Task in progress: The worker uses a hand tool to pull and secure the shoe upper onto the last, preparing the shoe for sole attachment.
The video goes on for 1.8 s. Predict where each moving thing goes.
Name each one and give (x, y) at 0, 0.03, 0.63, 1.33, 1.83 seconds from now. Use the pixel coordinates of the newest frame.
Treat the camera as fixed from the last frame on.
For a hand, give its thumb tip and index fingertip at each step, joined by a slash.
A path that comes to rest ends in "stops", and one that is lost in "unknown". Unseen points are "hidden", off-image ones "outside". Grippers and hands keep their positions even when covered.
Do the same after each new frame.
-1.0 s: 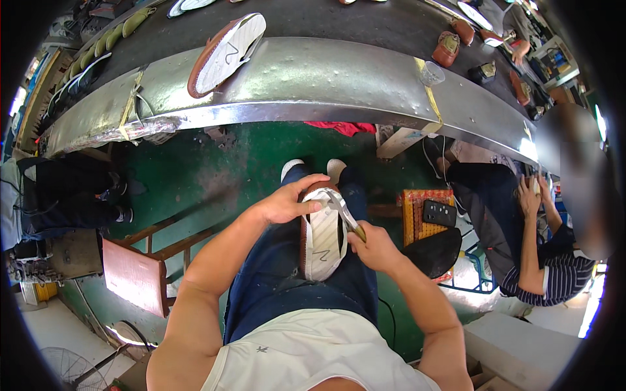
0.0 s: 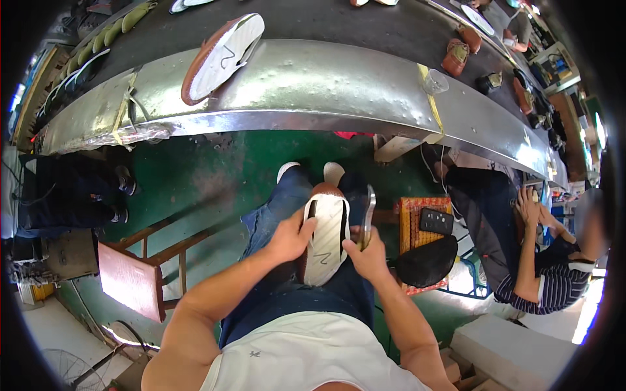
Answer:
brown shoe on last with white insole: (324, 237) (324, 236) (335, 246) (337, 240) (339, 240)
metal lasting pliers: (367, 218) (363, 222) (362, 266) (347, 263) (363, 246)
left hand: (314, 223)/(310, 203) (313, 226)/(311, 207) (318, 265)/(323, 228) (318, 241)/(317, 225) (327, 252)/(336, 230)
right hand: (346, 238)/(355, 235) (344, 242)/(353, 240) (364, 281)/(367, 267) (361, 278)/(364, 259) (367, 265)/(374, 260)

